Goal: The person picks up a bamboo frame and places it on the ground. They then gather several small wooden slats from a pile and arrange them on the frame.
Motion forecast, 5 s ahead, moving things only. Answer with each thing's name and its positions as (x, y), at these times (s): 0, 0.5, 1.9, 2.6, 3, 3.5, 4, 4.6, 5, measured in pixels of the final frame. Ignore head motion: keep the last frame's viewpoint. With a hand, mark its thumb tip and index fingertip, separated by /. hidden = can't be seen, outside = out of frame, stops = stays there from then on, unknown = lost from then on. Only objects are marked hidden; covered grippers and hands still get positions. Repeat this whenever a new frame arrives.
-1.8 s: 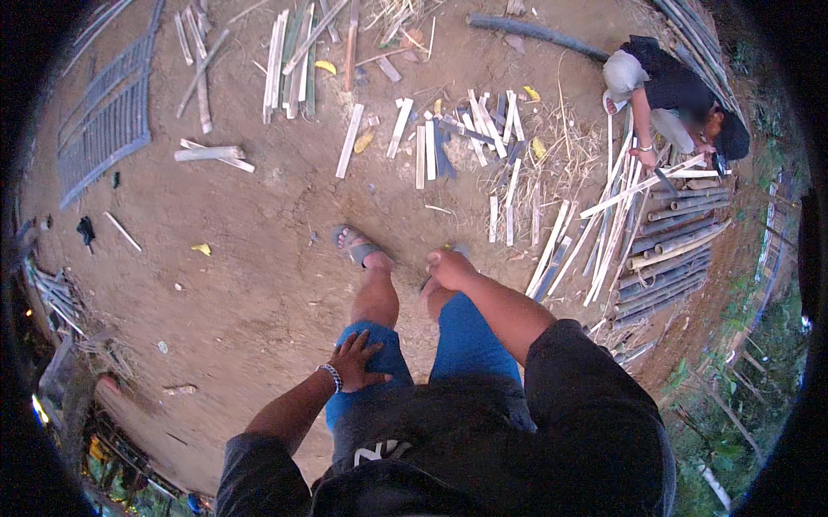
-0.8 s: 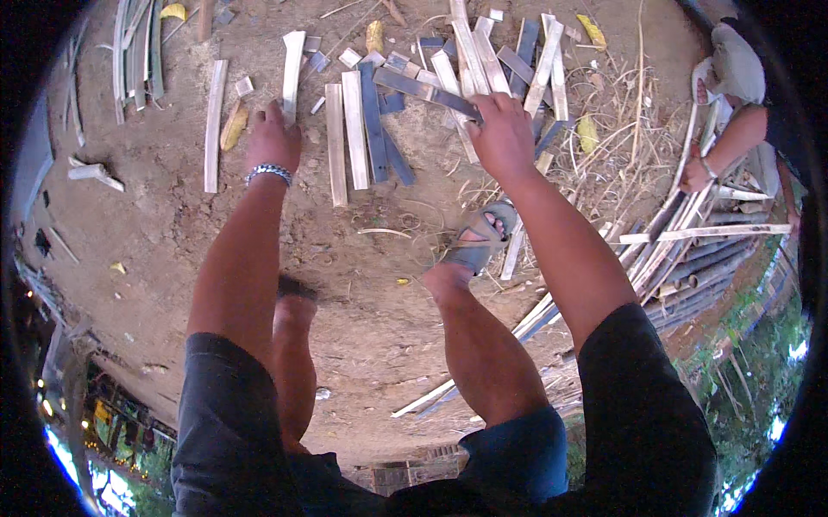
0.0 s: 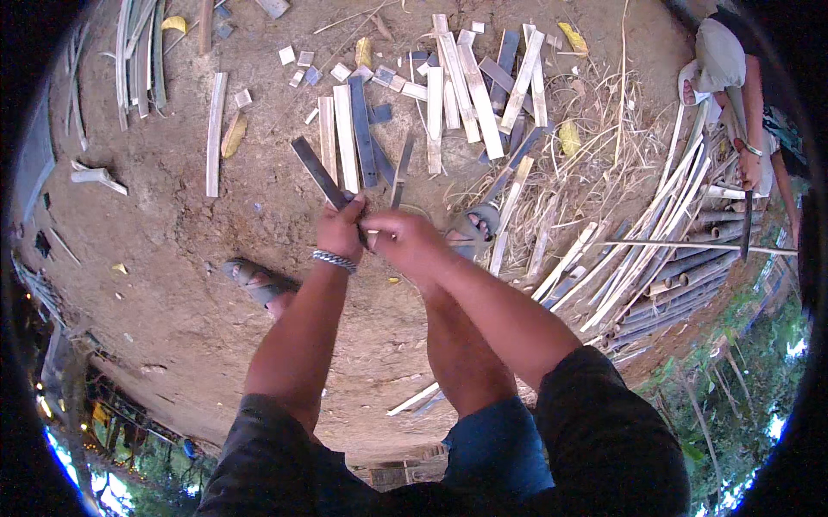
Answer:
bundle of short bamboo slats: (339, 196) (397, 176) (348, 202) (341, 241) (340, 249) (328, 259) (331, 263) (331, 253) (342, 253)
left hand: (358, 195)/(358, 198) (406, 202)/(387, 189) (366, 235)/(361, 215) (342, 226)/(349, 208) (352, 250)/(351, 237) (346, 261)/(344, 246) (346, 272)/(340, 251) (345, 265)/(336, 244) (358, 267)/(345, 246)
right hand: (384, 229)/(381, 212) (439, 106)/(474, 73) (432, 107)/(466, 94) (346, 292)/(357, 213) (489, 179)/(502, 178) (511, 189)/(520, 193) (568, 176)/(560, 168) (546, 96)/(548, 115) (557, 130)/(548, 123)

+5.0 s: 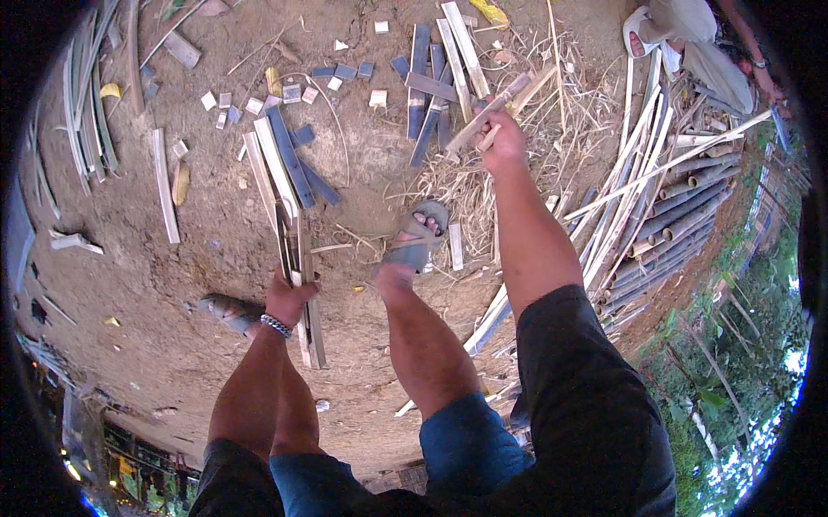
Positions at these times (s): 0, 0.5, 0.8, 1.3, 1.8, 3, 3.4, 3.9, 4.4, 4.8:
bundle of short bamboo slats: (298, 274) (294, 268) (294, 268) (292, 274) (288, 278) (270, 283) (245, 299) (285, 161) (264, 181) (251, 192)
left hand: (314, 285)/(301, 267) (309, 280)/(295, 259) (308, 280)/(295, 260) (306, 285)/(292, 265) (304, 289)/(291, 271) (272, 304)/(274, 279) (252, 316)/(248, 290) (286, 185)/(279, 168) (266, 203)/(260, 185) (249, 217)/(250, 203)
right hand: (490, 110)/(481, 105) (462, 84)/(480, 62) (454, 88)/(475, 72) (415, 113)/(460, 80) (423, 118)/(455, 84) (292, 317)/(296, 275) (270, 324)/(272, 290) (300, 186)/(310, 152) (275, 207)/(285, 164) (259, 220)/(268, 175)

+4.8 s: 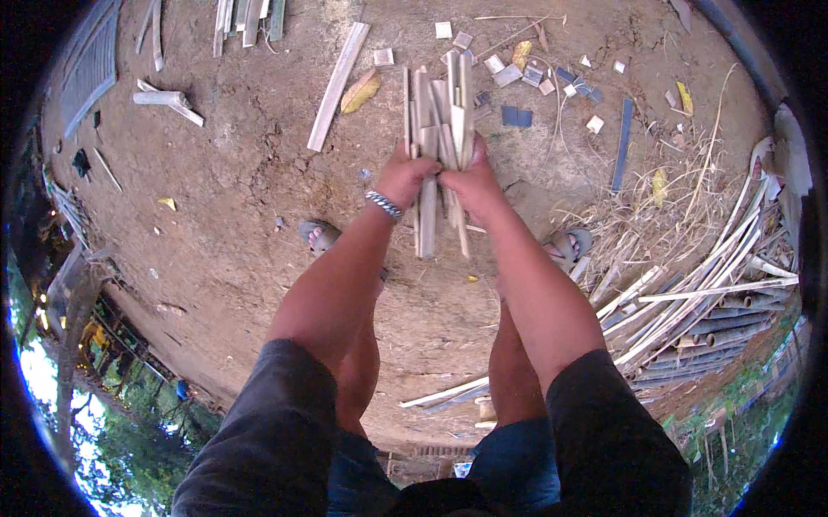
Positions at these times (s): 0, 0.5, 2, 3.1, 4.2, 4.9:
bundle of short bamboo slats: (440, 140) (385, 135) (391, 132) (424, 151) (611, 139) (391, 469)
long pale bamboo slat: (336, 87) (336, 87) (370, 72) (407, 84) (402, 93) (402, 93)
left hand: (432, 163)/(433, 150) (375, 158)/(381, 146) (388, 143)/(378, 125) (417, 172)/(410, 155) (617, 158)/(610, 143) outside/(419, 440)
right hand: (437, 172)/(459, 132) (377, 168)/(415, 133) (388, 157)/(418, 123) (419, 182)/(439, 151) (610, 166)/(620, 141) (440, 514)/(489, 450)

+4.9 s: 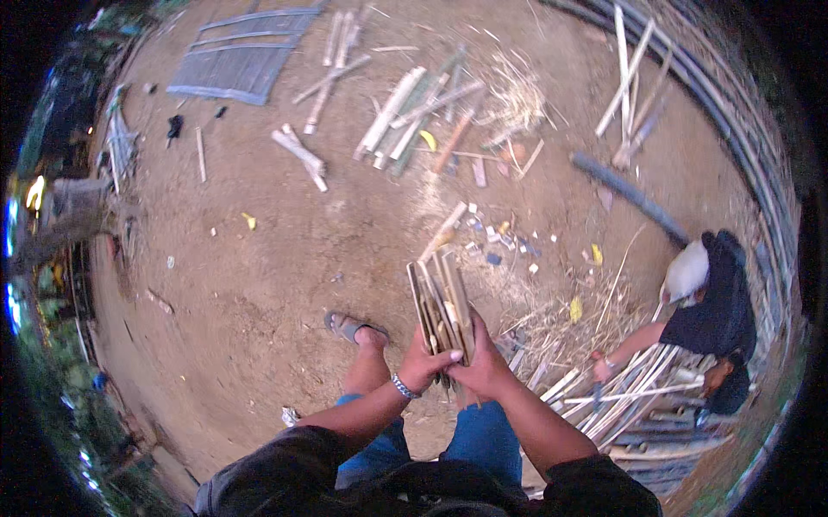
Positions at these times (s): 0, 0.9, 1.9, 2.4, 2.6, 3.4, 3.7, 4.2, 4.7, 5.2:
bundle of short bamboo slats: (442, 313) (86, 379) (52, 253) (55, 224) (64, 216) (79, 163) (81, 160) (74, 147) (81, 127) (88, 89)
left hand: (459, 352)/(448, 314) (96, 400)/(99, 363) (48, 283)/(58, 232) (47, 240)/(65, 195) (57, 232)/(71, 200) (78, 165)/(87, 159) (77, 165)/(87, 157) (74, 150)/(80, 147) (81, 129)/(85, 128) (87, 91)/(91, 90)
right hand: (446, 365)/(472, 306) (112, 401)/(76, 363) unknown

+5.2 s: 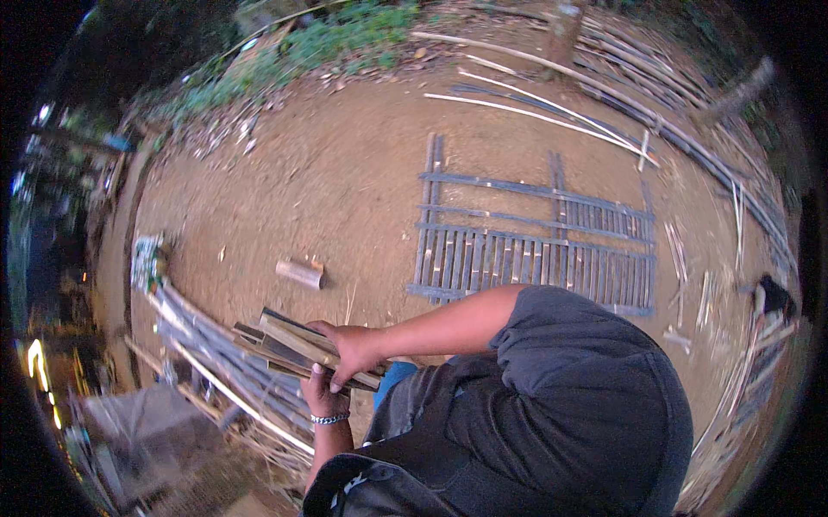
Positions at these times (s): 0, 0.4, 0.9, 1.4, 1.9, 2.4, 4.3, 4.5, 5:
bundle of short bamboo slats: (304, 352) (255, 206) (298, 105) (352, 17) (399, 11) (435, 23) (560, 85) (547, 103) (557, 142)
left hand: (308, 361)/(314, 349) (259, 220)/(275, 214) (299, 126)/(304, 123) (351, 24)/(354, 33) (395, 20)/(396, 26) (426, 28)/(433, 32) (555, 85)/(552, 92) (543, 105)/(541, 110) (555, 139)/(556, 141)
right hand: (339, 388)/(309, 324) (266, 242)/(268, 192) (286, 136)/(311, 107) (338, 38)/(360, 27) (378, 17)/(407, 19) (413, 23)/(439, 34) (541, 74)/(551, 98) (531, 95)/(538, 117) (543, 135)/(550, 150)

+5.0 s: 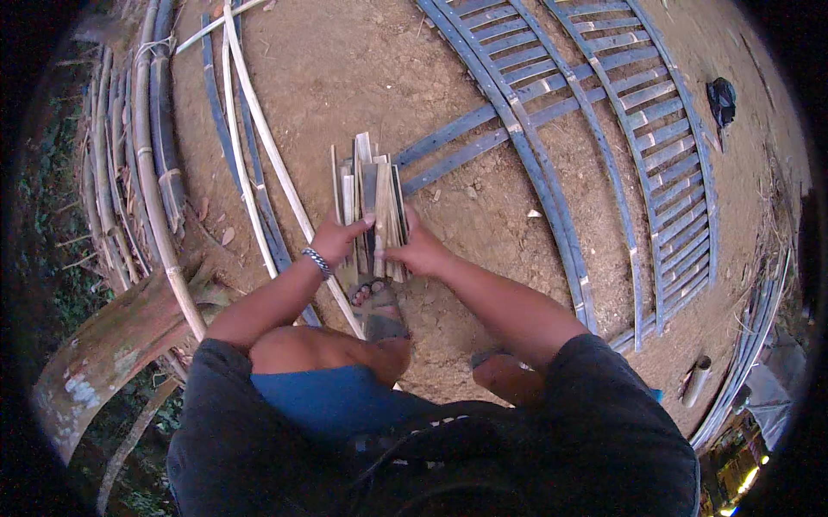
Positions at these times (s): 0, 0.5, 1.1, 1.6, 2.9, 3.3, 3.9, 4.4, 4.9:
short dark bamboo slat: (399, 213) (433, 237) (490, 199) (494, 176) (531, 140) (528, 138) (535, 154) (564, 148) (547, 133)
left hand: (366, 220)/(359, 208) (337, 205)/(315, 187) (395, 265)/(411, 240) (391, 262)/(397, 239) (385, 264)/(396, 241) (370, 269)/(393, 247) stops
right hand: (381, 254)/(396, 209) (434, 246)/(437, 235) (493, 198)/(497, 193) (468, 205)/(474, 177) (537, 144)/(536, 129) (544, 145)/(533, 132) (553, 160)/(552, 144) (553, 154)/(570, 161) (539, 132)/(567, 141)

